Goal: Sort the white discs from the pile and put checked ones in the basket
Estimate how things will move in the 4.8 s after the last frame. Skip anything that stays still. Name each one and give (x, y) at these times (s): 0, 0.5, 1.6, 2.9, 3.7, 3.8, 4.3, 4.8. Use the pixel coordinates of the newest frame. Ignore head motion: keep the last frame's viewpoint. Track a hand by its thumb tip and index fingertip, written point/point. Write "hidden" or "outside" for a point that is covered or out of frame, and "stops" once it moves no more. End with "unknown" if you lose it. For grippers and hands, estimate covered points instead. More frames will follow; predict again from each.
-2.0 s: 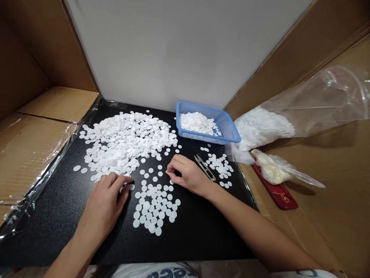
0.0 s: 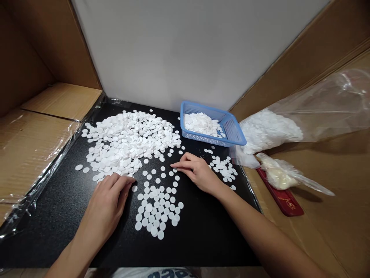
handful of white discs: (158, 209) (158, 209) (158, 209) (161, 213) (151, 206) (151, 205) (155, 202) (149, 196)
left hand: (130, 185)/(134, 185) (119, 187)/(129, 185) (120, 208)/(125, 194) (154, 219)/(150, 187) (150, 215)/(152, 186) (152, 212)/(156, 184) (156, 231)/(153, 183) (149, 200)/(150, 170)
right hand: (178, 167)/(170, 168) (178, 168)/(173, 171) (168, 177)/(154, 173) (167, 210)/(168, 170) (147, 216)/(144, 183) (151, 203)/(142, 178) (152, 248)/(154, 184) (145, 206)/(140, 185)

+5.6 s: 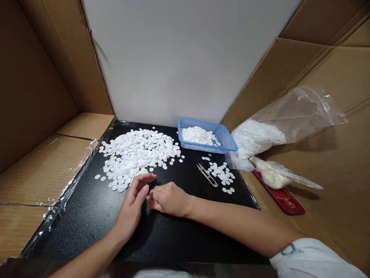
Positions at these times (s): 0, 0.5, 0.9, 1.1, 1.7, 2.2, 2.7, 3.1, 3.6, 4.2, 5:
handful of white discs: (155, 198) (197, 133) hidden hidden hidden hidden hidden hidden hidden hidden hidden
small batch of white discs: hidden hidden hidden hidden hidden hidden hidden hidden (149, 166) (154, 181) (157, 195)
left hand: (149, 182)/(153, 178) (167, 206)/(179, 194) (147, 215)/(164, 207) (146, 217)/(154, 217) (201, 128)/(201, 123) (149, 240)/(160, 202) (142, 212)/(154, 212) (129, 193)/(132, 191) (152, 184)/(150, 164) (154, 208)/(164, 191) (156, 208)/(155, 178)
right hand: (148, 196)/(154, 198) (190, 121)/(193, 129) (183, 149)/(190, 160) (177, 175)/(186, 187) (177, 174)/(167, 171) (164, 248)/(150, 235) (159, 260)/(146, 232) outside (155, 175)/(148, 166) (163, 203)/(155, 190) (162, 200)/(156, 181)

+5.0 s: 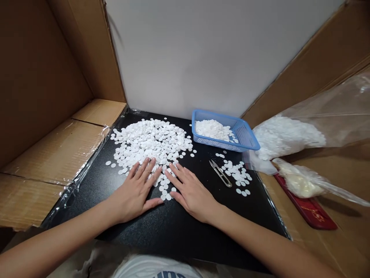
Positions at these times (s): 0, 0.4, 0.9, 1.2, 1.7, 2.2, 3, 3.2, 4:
small batch of white discs: (164, 185) (164, 186) (168, 186) (167, 186) (172, 184) (174, 185) (175, 190) (172, 191) (177, 190)
left hand: (163, 199)/(163, 168) (160, 218)/(166, 183) (166, 200)/(168, 169) (164, 197)/(164, 165) (170, 200)/(175, 173) (173, 204)/(174, 180) (172, 219)/(179, 211) (163, 203)/(165, 205) (171, 203)/(169, 207)
right hand: (169, 192)/(163, 172) (184, 206)/(174, 186) (177, 186)/(172, 175) (170, 173)/(163, 169) (191, 185)/(181, 183) (183, 190)/(182, 192) (187, 189)/(185, 193) (188, 188)/(182, 189) (188, 194)/(189, 199)

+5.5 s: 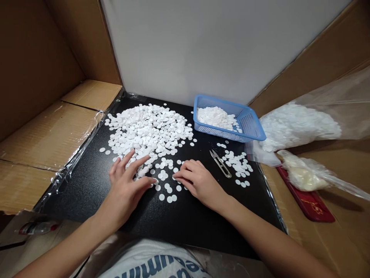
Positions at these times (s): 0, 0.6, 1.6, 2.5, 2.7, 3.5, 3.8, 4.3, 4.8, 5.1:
left hand: (149, 180)/(154, 184) (151, 183)/(151, 188) (150, 206)/(154, 199) (141, 186)/(140, 189) (142, 185)/(141, 188) (150, 179)/(151, 182) (158, 173)/(157, 177) (151, 173)/(152, 178) (159, 184)/(166, 178) (165, 197)/(173, 184)
right hand: (177, 177)/(173, 179) (179, 175)/(176, 176) (156, 200)/(163, 202) (160, 190)/(164, 190) (158, 188)/(159, 186) (176, 184)/(179, 189) (181, 183)/(184, 187) (170, 174)/(174, 179) (181, 167)/(181, 168) (179, 168)/(180, 173)

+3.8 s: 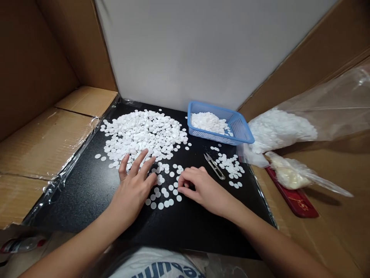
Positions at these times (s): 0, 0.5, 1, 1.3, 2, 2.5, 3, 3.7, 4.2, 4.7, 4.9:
left hand: (156, 179)/(154, 182) (148, 179)/(150, 184) (156, 189)/(164, 183) (163, 203)/(170, 189) (169, 206)/(181, 191) (175, 203)/(181, 185) (172, 199)/(180, 188) (171, 200)/(176, 187) (170, 198)/(173, 183) (176, 226)/(176, 193) (174, 229)/(177, 197)
right hand: (178, 188)/(181, 192) (167, 179)/(171, 184) (178, 172)/(177, 173) (175, 173)/(177, 178) (185, 176)/(186, 176) (185, 181)/(184, 182) (182, 173)/(179, 175) (178, 171)/(174, 169) (175, 172)/(176, 177) (213, 157)/(213, 161) (181, 176)/(175, 176)

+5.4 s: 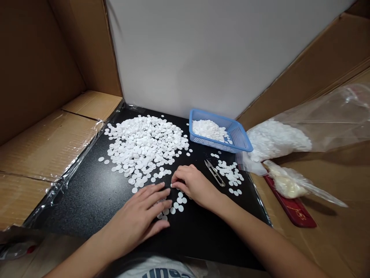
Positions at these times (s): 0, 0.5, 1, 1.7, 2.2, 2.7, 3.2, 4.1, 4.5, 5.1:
left hand: (167, 219)/(173, 202) (158, 175)/(156, 183) (156, 175)/(157, 183) (145, 176)/(150, 177) (149, 180)/(155, 182) (155, 184)/(165, 181) (153, 186)/(162, 182) (154, 208)/(162, 193) (162, 209)/(172, 191) (174, 204)/(175, 179)
right hand: (172, 184)/(173, 186) (176, 180)/(177, 184) (166, 173)/(168, 174) (162, 174)/(165, 173) (168, 179)/(167, 186) (177, 177)/(178, 182) (180, 171)/(181, 174) (181, 172)/(170, 169) (177, 175)/(171, 179) (181, 176)/(181, 179)

